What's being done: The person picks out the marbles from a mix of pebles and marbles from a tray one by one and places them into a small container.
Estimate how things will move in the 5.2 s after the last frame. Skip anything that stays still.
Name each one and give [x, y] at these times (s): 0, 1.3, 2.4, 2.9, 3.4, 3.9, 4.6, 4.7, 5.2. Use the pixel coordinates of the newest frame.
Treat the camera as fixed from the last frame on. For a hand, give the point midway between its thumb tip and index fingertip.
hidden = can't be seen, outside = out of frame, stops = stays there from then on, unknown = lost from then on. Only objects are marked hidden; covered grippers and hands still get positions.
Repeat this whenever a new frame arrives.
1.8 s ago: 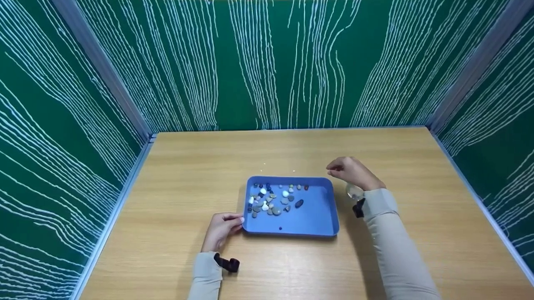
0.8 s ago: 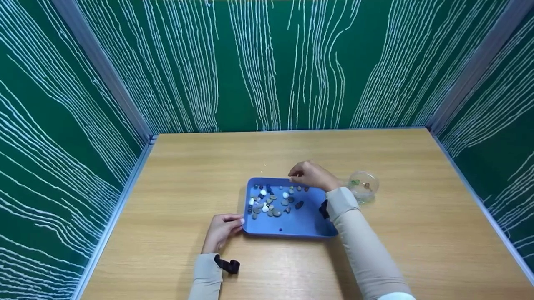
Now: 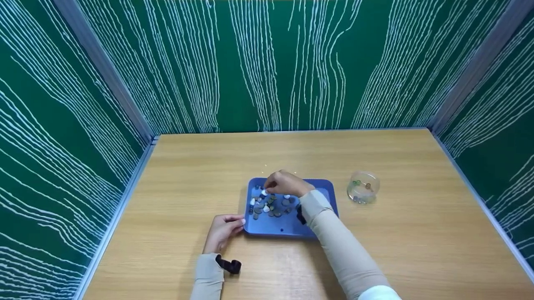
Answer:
dark glass marble: [251, 208] [252, 208] [253, 208] [258, 205] [268, 202] [283, 196] [305, 187] [308, 186] [325, 183]
right hand: [275, 189] [262, 208] [263, 206] [268, 202] [277, 199] [293, 193] [314, 186] [317, 185] [335, 182]

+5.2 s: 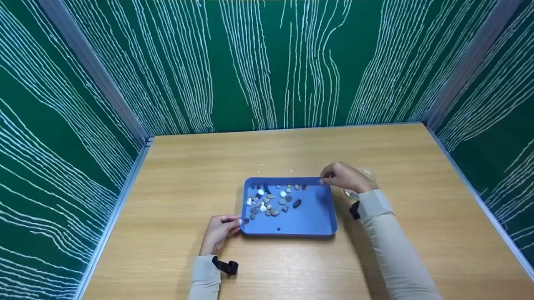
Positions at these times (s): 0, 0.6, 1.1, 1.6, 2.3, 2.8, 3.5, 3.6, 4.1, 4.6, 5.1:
dark glass marble: [321, 181] [344, 178] [355, 178] [358, 179] hidden hidden hidden hidden hidden hidden hidden
right hand: [331, 180] [354, 176] [366, 176] [369, 177] [368, 175] [359, 175] [332, 174] [327, 174] [299, 182] [274, 197] [261, 208]

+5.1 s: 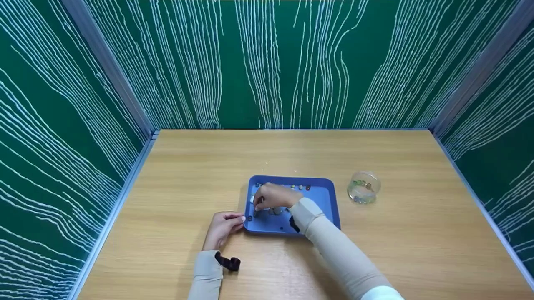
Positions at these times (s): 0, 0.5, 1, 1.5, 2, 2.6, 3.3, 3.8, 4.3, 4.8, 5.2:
dark amber glass marble: [249, 217] [249, 217] [250, 217] [250, 216] [254, 213] [263, 206] [285, 197] [304, 193] [325, 186] [347, 182] [359, 183]
right hand: [265, 207] [263, 213] [263, 216] [262, 216] [265, 212] [274, 205] [295, 196] [314, 193] [336, 186] [358, 182] [370, 183]

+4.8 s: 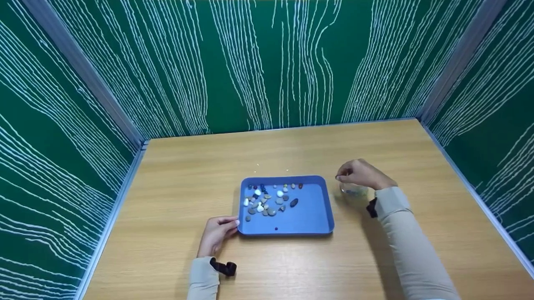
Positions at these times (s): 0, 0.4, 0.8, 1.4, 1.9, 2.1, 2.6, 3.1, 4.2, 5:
dark amber glass marble: [337, 178] [349, 178] [355, 178] [355, 177] hidden hidden hidden hidden hidden hidden
right hand: [348, 177] [360, 177] [366, 177] [366, 176] [364, 175] [361, 174] [351, 171] [335, 168] [297, 171] [276, 180]

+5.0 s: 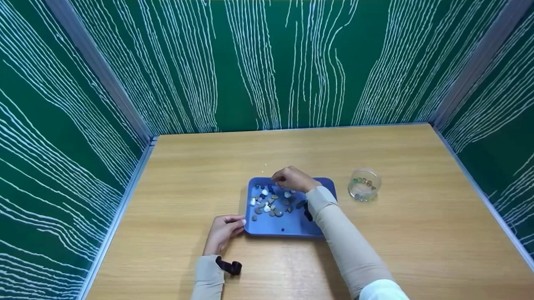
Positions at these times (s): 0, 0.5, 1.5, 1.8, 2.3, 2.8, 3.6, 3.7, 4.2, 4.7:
blue glass marble: [270, 187] [270, 187] [271, 186] [272, 187] [276, 186] [281, 184] [300, 177] [304, 176] [323, 171] [343, 173]
right hand: [284, 181] [279, 183] [281, 185] [283, 186] [285, 186] [290, 184] [310, 176] [313, 175] [333, 172] [352, 173]

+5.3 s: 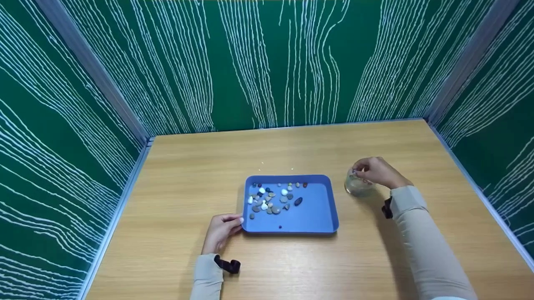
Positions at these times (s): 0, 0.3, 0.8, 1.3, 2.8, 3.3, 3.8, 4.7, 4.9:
right hand: [365, 171] [367, 172] [368, 173] [366, 173] [329, 164] [308, 164] [290, 169] [272, 179] [268, 181]

